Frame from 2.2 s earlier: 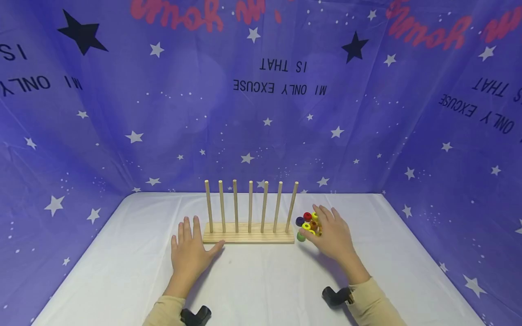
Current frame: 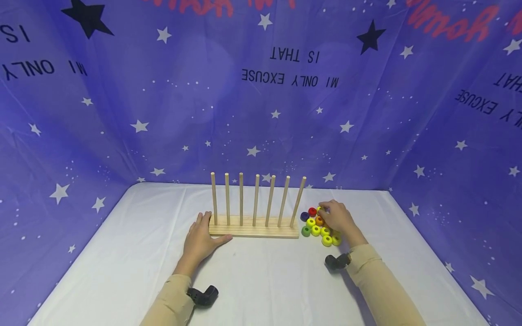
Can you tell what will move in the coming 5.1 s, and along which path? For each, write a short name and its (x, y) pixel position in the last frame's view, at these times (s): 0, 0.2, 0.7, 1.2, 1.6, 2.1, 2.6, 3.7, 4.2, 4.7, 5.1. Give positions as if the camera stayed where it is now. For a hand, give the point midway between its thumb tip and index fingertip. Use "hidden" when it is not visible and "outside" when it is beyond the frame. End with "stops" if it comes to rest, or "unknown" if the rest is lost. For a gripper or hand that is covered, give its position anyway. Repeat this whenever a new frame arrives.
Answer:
yellow bead: (320, 209) (320, 209) (321, 209) (322, 198) (322, 175) (297, 151) (266, 150) (211, 170) (212, 174) (212, 178) (212, 181)
right hand: (318, 209) (318, 209) (318, 211) (320, 199) (318, 176) (293, 152) (261, 151) (206, 171) (207, 176) (208, 180) (208, 182)

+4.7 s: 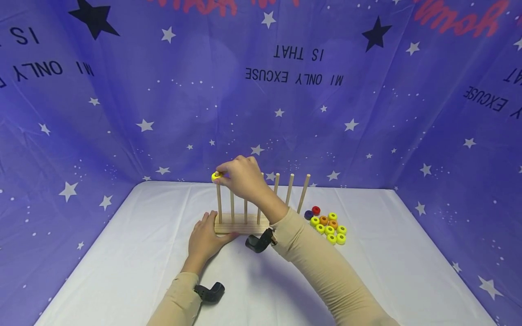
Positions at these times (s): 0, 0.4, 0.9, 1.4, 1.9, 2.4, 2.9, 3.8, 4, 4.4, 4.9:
yellow bead: (216, 177) (216, 180) (216, 181) (220, 221) stops
right hand: (212, 178) (212, 181) (213, 182) (215, 178) (227, 164) (269, 150) (314, 158) (337, 204) (335, 208) (331, 215) (334, 211)

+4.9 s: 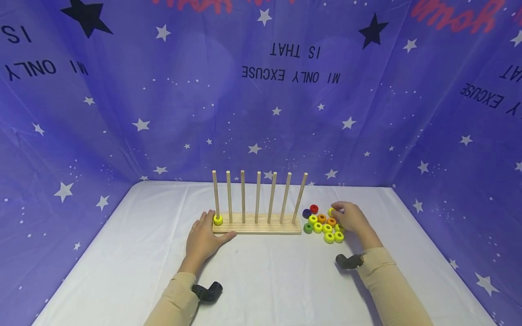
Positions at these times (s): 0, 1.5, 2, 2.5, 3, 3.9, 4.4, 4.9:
yellow bead: (332, 213) (319, 168) (300, 153) (277, 147) (234, 155) (213, 170) stops
right hand: (332, 210) (316, 168) (298, 152) (273, 146) (230, 155) (207, 171) stops

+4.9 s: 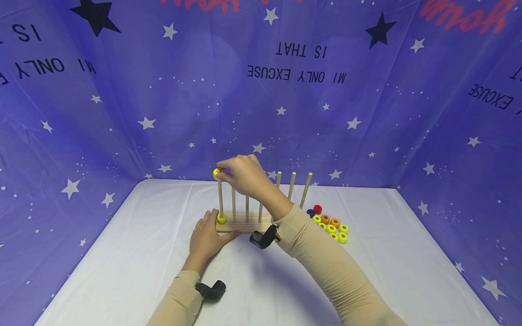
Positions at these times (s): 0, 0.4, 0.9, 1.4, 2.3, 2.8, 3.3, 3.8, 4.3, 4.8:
yellow bead: (217, 173) (217, 176) (222, 214) stops
right hand: (212, 173) (213, 173) (220, 165) (246, 156) (326, 166) (347, 201) (346, 218) (342, 226) (347, 226) (346, 222)

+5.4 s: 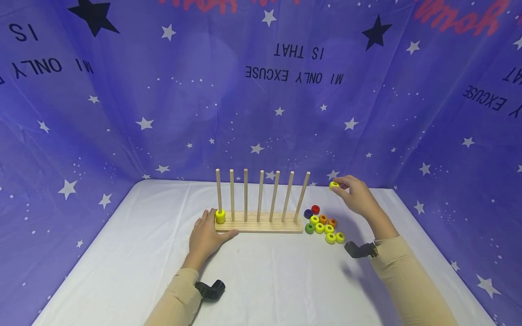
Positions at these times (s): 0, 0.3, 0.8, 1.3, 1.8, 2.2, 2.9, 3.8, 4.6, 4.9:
yellow bead: (334, 186) (323, 169) (301, 148) (251, 152) (217, 163) (216, 169) (217, 173) (220, 209) stops
right hand: (331, 186) (320, 170) (298, 148) (247, 151) (213, 163) (211, 169) (213, 172) (217, 169) (265, 155) (290, 160)

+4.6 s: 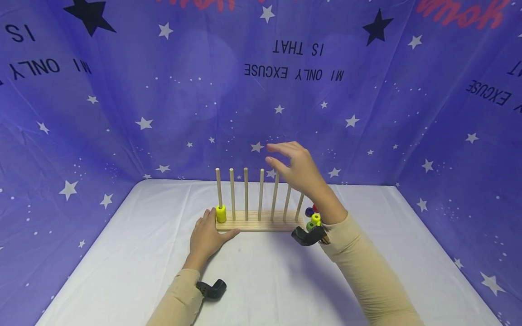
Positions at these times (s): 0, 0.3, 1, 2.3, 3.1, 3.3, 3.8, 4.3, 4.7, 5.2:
yellow bead: (341, 236) (341, 236) (341, 236) (342, 235) (343, 220) (343, 210) (333, 184) (320, 162) (294, 154) (253, 157)
right hand: (265, 154) (290, 159) (329, 191) (339, 235) (340, 220) (339, 211) (331, 184) (317, 162) (291, 154) (248, 155)

